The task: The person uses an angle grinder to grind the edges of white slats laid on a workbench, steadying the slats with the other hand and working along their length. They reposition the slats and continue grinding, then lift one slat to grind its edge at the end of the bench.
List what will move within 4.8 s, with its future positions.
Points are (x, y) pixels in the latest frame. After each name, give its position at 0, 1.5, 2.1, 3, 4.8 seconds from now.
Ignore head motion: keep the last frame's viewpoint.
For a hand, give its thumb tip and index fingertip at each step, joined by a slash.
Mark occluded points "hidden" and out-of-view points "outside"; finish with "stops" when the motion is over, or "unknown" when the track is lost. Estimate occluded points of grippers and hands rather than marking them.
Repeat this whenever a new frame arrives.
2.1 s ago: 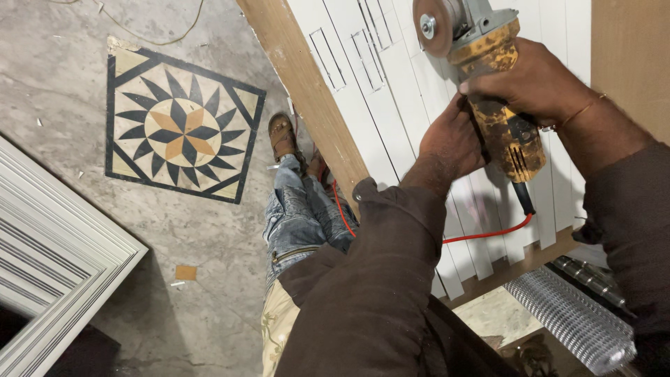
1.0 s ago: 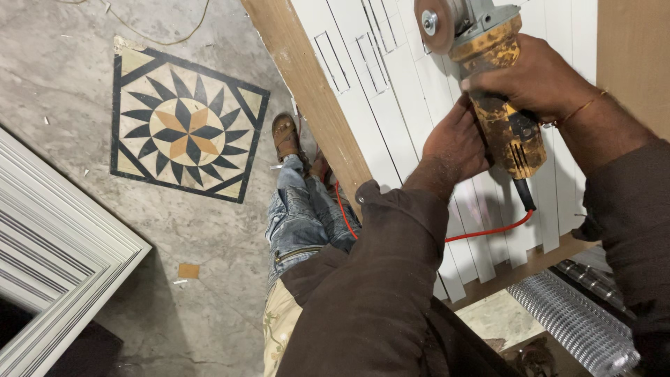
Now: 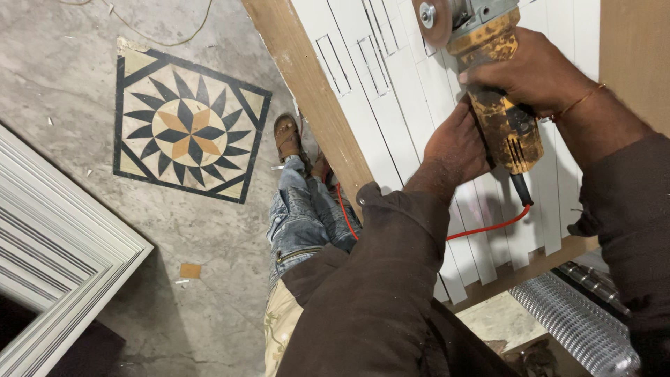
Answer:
yellow angle grinder with red cord: (487, 67) (612, 30) (517, 57) (506, 56) (508, 52)
left hand: (493, 161)/(499, 126) (507, 156)/(511, 104) (518, 113)/(514, 73) (481, 69)/(507, 51) (492, 64)/(512, 47)
right hand: (469, 79)/(472, 65) (577, 47)/(583, 24) (498, 68)/(492, 54) (488, 68)/(488, 59) (487, 68)/(489, 55)

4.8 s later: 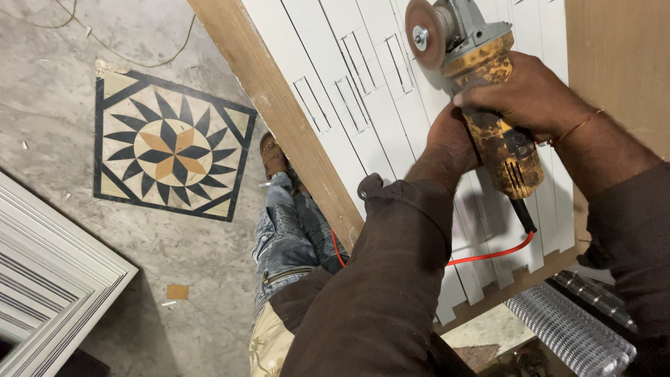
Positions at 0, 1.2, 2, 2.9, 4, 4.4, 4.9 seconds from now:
yellow angle grinder with red cord: (483, 86) (483, 87) (485, 84) (488, 77) (484, 63) (483, 60) (482, 58)
left hand: (469, 93)/(488, 76) (496, 139)/(499, 118) (483, 84)/(504, 72) (499, 143)/(500, 114) stops
right hand: (463, 102)/(464, 87) (466, 103)/(469, 93) (467, 99)/(467, 86) (468, 96)/(471, 80) (464, 83)/(464, 67) stops

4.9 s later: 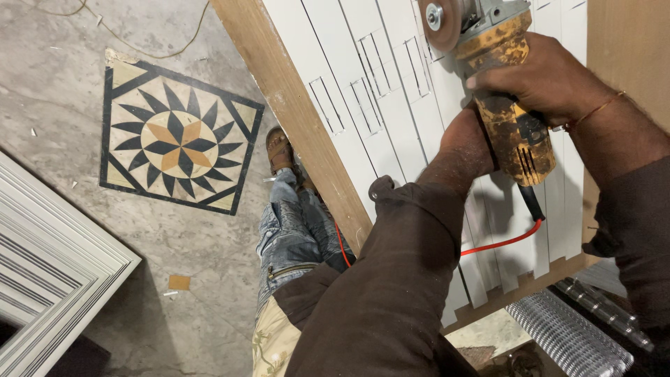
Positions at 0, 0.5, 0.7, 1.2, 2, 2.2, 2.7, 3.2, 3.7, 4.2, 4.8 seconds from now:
yellow angle grinder with red cord: (496, 65) (504, 58) (523, 64) (513, 83) (510, 81) (511, 80) (507, 82) (504, 85) (504, 86) (506, 76) (503, 68)
left hand: (507, 144)/(513, 120) (511, 144)/(515, 115) (517, 151)/(526, 113) (511, 147)/(519, 108) (517, 154)/(523, 113) (517, 153)/(522, 112) (515, 156)/(520, 115) (510, 153)/(516, 112) (512, 155)/(517, 114) (514, 153)/(514, 118) (518, 154)/(523, 114)
right hand: (476, 86)/(477, 70) (484, 81)/(482, 63) (499, 85)/(494, 66) (493, 98)/(491, 81) (491, 97)/(491, 82) (491, 96)/(490, 83) (488, 96)/(488, 85) (486, 99)/(486, 89) (486, 101)/(488, 88) (486, 92)/(490, 79) (484, 86)/(488, 72)

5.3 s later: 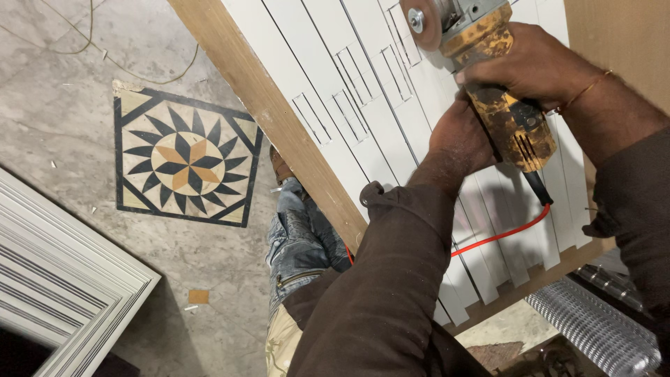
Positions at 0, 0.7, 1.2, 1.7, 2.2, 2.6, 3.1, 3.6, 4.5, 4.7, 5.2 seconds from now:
yellow angle grinder with red cord: (485, 61) (534, 68) (534, 91) (521, 88) stops
left hand: (510, 151)/(513, 109) (505, 151)/(498, 104) (525, 170)/(509, 125) (519, 165)/(516, 119) (521, 165)/(515, 126) stops
right hand: (466, 79)/(468, 67) (517, 84)/(510, 70) (516, 104)/(509, 88) (504, 104)/(499, 88) (503, 106)/(502, 91) stops

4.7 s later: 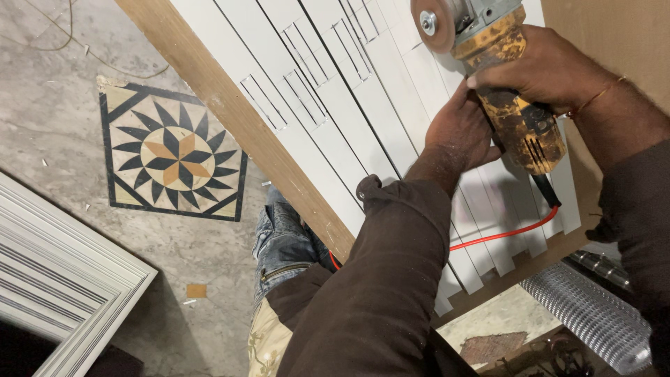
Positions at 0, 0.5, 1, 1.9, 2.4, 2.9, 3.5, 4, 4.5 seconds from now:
yellow angle grinder with red cord: (496, 64) (496, 63) (495, 52) (491, 40) (488, 38) (522, 35) (494, 77) stops
right hand: (477, 83)/(477, 71) (477, 84)/(479, 67) (477, 71)/(478, 54) (471, 62)/(474, 45) (469, 59)/(472, 42) (499, 53)/(492, 39) (475, 94)/(474, 76) stops

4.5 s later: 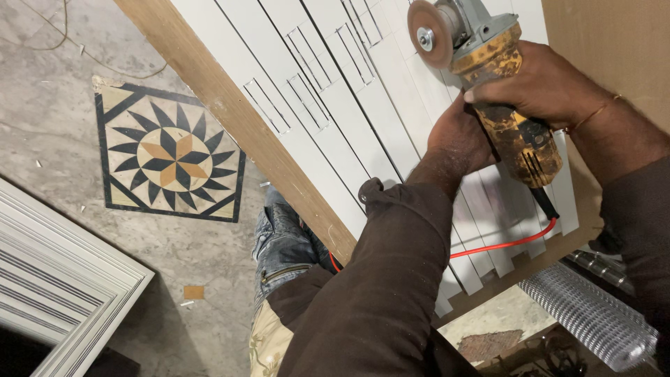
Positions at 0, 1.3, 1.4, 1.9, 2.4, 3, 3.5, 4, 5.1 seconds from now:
yellow angle grinder with red cord: (492, 80) (490, 79) (490, 79) (490, 73) (488, 67) (486, 58) (484, 55) (481, 50) hidden
left hand: (508, 148)/(507, 111) (509, 148)/(510, 107) (509, 149)/(510, 107) (509, 144)/(510, 106) (508, 141)/(513, 105) (511, 153)/(511, 111) (515, 149)/(514, 106) (516, 151)/(518, 104) (505, 151)/(518, 88)
right hand: (476, 98)/(477, 82) (472, 97)/(475, 84) (473, 97)/(475, 84) (473, 93)/(478, 79) (472, 86)/(474, 74) (470, 78)/(471, 65) (467, 75)/(468, 57) (465, 71)/(467, 56) (606, 40)/(615, 23)

